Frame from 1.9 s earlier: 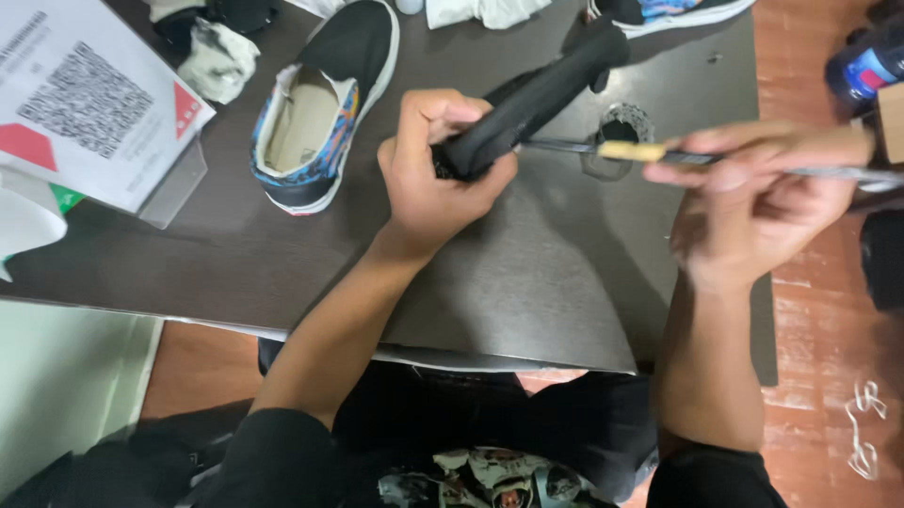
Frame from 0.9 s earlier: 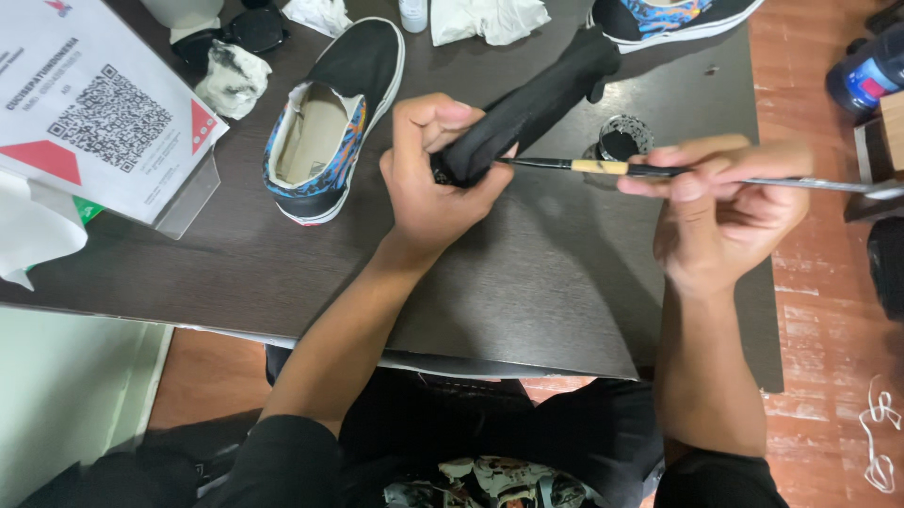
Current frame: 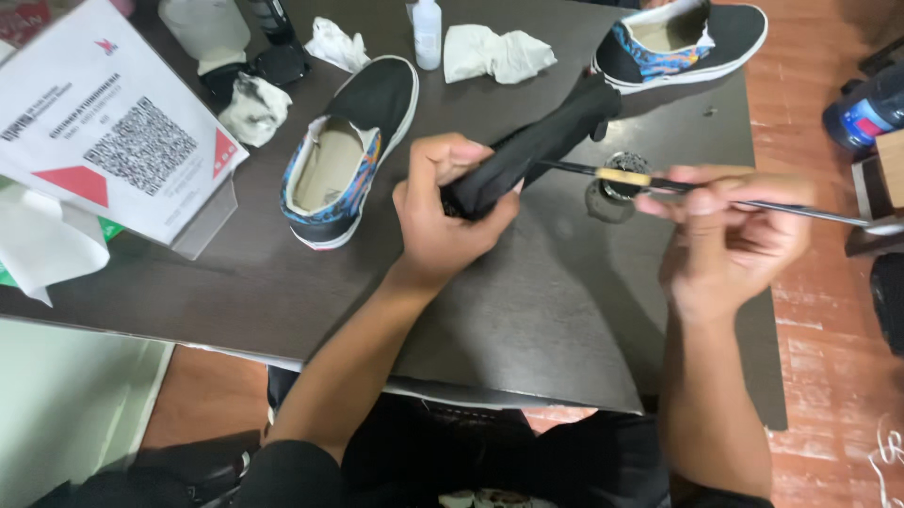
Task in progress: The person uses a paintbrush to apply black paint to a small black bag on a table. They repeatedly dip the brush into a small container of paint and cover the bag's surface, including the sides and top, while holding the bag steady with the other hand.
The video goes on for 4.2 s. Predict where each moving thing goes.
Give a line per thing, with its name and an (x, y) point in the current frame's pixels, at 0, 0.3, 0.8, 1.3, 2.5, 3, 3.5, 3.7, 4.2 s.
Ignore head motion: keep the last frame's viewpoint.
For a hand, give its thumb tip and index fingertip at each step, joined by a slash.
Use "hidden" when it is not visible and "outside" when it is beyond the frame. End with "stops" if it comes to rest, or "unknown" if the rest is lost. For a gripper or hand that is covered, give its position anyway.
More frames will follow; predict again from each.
long black paintbrush: (699, 190) (715, 186) (708, 188) (720, 176) (673, 197) (683, 195) (745, 166) (814, 134) (707, 152)
left hand: (515, 180)/(474, 157) (507, 178)/(492, 169) (506, 178)/(488, 166) (512, 172)/(485, 163) (511, 179)/(488, 166) (508, 174)/(485, 166) (512, 176)/(492, 165) (512, 168)/(499, 151) (504, 160)/(466, 150)
right hand: (699, 189)/(729, 194) (720, 182)/(745, 185) (704, 184)/(733, 184) (727, 178)/(752, 174) (679, 196)/(704, 197) (695, 198)/(722, 194) (748, 163)/(775, 167) (844, 133)/(861, 142) (697, 151)/(701, 148)

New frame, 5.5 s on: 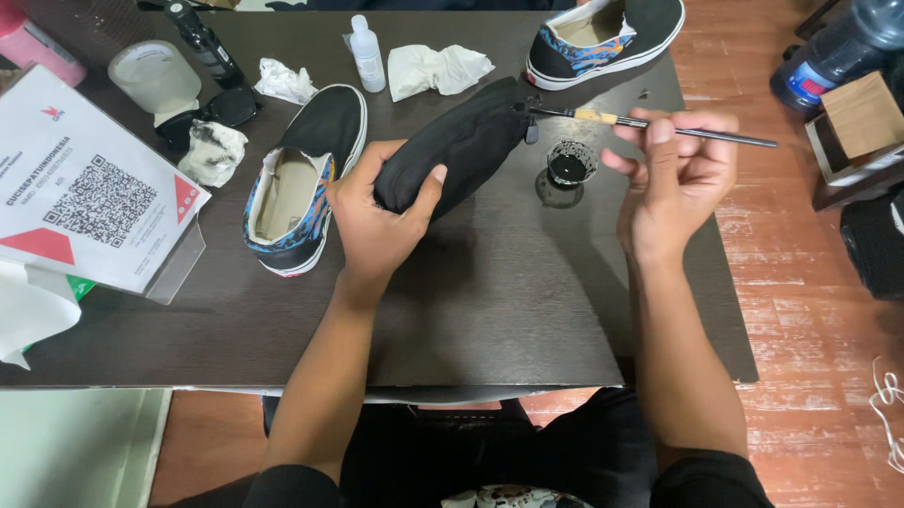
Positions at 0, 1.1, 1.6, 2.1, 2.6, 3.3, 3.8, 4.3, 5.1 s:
long black paintbrush: (650, 126) (621, 146) (593, 157) (580, 158) (572, 171) (570, 180) (555, 183) (571, 167) (587, 160)
right hand: (662, 122)/(676, 124) (613, 140)/(632, 144) (588, 155)/(608, 161) (575, 160)/(599, 165) (563, 169)/(584, 173) (561, 179)/(578, 183) (546, 184)/(562, 190) (574, 172)/(588, 181) (596, 158)/(610, 163)

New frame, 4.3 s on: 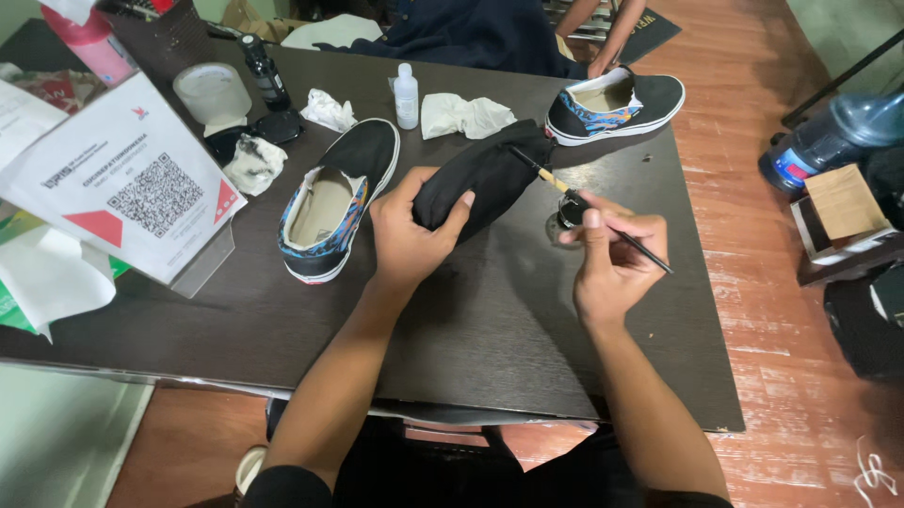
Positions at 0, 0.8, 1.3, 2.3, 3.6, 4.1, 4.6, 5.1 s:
long black paintbrush: (590, 209) (604, 204) (630, 199) (639, 197) (646, 187) (652, 195) (638, 199) (647, 197)
left hand: (464, 193)/(452, 181) (472, 196)/(463, 184) (470, 195)/(461, 182) (471, 201)/(461, 185) (467, 201)/(463, 186) (474, 201)/(461, 189) (475, 199)/(471, 190) (476, 201)/(470, 192)
right hand: (592, 213)/(604, 223) (612, 203)/(624, 209) (642, 198)/(651, 207) (650, 194)/(659, 205) (659, 184)/(665, 193) (653, 187)/(660, 191) (630, 198)/(638, 196) (641, 196)/(649, 195)

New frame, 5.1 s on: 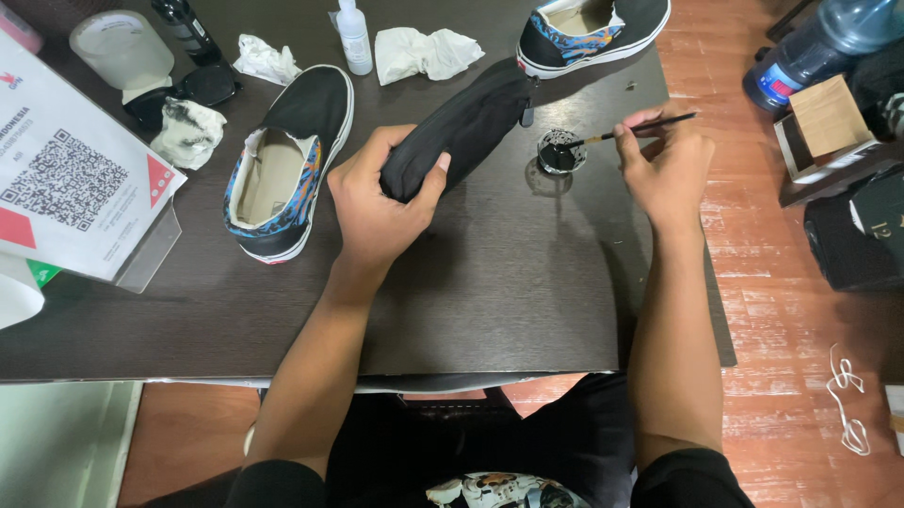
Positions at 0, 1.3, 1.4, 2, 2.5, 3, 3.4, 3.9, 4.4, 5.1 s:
small black zippered bag: (460, 127) (474, 150) (474, 152) (478, 150) stops
long black paintbrush: (629, 130) (691, 137) (677, 145) (674, 133) (676, 130) (675, 126) (673, 129) (655, 130) (613, 154) (645, 159)
left hand: (437, 153)/(427, 143) (445, 173)/(433, 180) (447, 177)/(435, 181) (447, 175)/(438, 182) (453, 175)/(439, 181) (451, 171)/(436, 176) (455, 171)/(440, 178) (455, 172)/(439, 177) (461, 164)/(443, 181) (455, 173)/(446, 178)
right hand: (623, 129)/(631, 127) (699, 138)/(720, 141) (683, 143)/(704, 145) (680, 130)/(697, 135) (687, 125)/(701, 132) (690, 120)/(703, 127) (685, 125)/(698, 129) (673, 122)/(685, 130) (629, 147)/(641, 151) (675, 155)/(675, 166)

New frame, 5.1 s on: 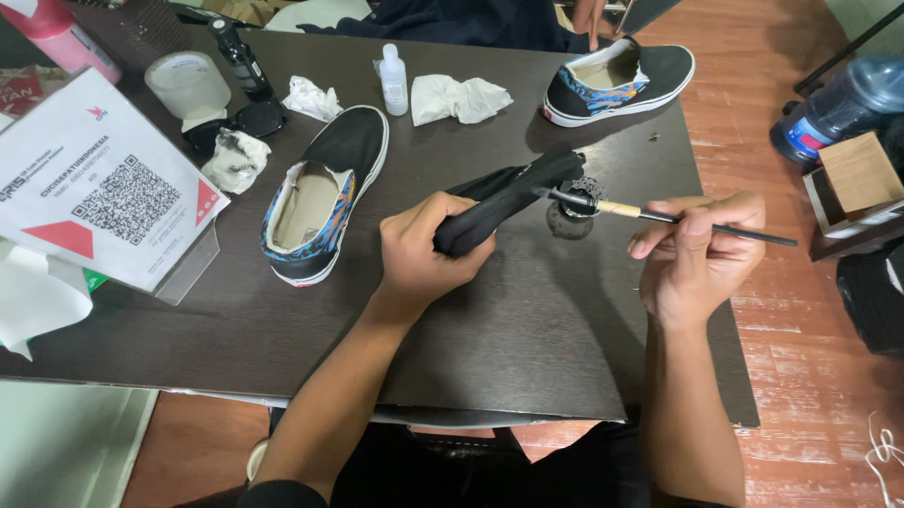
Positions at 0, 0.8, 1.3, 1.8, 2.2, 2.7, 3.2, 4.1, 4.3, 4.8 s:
long black paintbrush: (667, 217) (641, 224) (669, 213) (665, 216) (645, 219) (677, 218) (685, 222) (714, 207) (687, 210) (706, 187)
left hand: (481, 219)/(472, 223) (484, 222)/(476, 222) (480, 221)/(472, 224) (477, 223)/(472, 222) (479, 229)/(479, 226) (488, 230)/(480, 227) (490, 225)/(484, 228) (497, 230)/(477, 239) (496, 230)/(478, 239) (484, 223)/(469, 227)
right hand: (697, 216)/(697, 225) (660, 217)/(679, 224) (691, 202)/(702, 217) (689, 207)/(698, 218) (674, 212)/(684, 220) (690, 205)/(702, 218) (702, 204)/(709, 223) (736, 189)/(740, 210) (711, 188)/(713, 206) (738, 168)/(733, 191)

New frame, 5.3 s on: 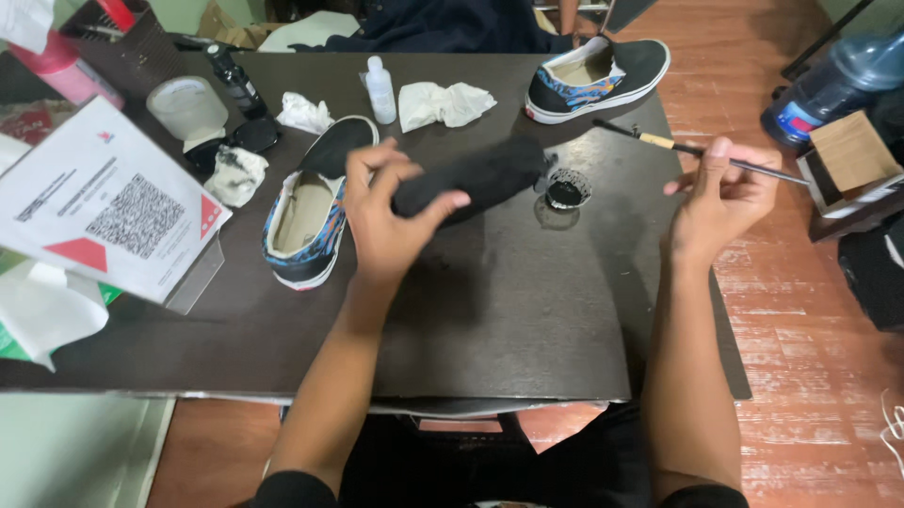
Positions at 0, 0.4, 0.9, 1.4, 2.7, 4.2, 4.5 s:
small black zippered bag: (473, 181) (452, 198) (434, 239) (443, 201) (443, 211) (440, 214) (440, 219)
long black paintbrush: (699, 151) (692, 155) (692, 167) (662, 170) (630, 168) (716, 147) (632, 192)
left hand: (464, 195)/(423, 178) (419, 186)/(409, 157) (427, 189)/(445, 154) (402, 164)/(486, 116) (423, 179)/(412, 139) (416, 184)/(405, 143) (416, 186)/(405, 144)
right hand: (724, 140)/(724, 157) (701, 140)/(710, 153) (701, 158)/(701, 159) (667, 167)/(673, 157) (627, 154)/(633, 163) (788, 109)/(740, 109) (687, 147)/(653, 168)

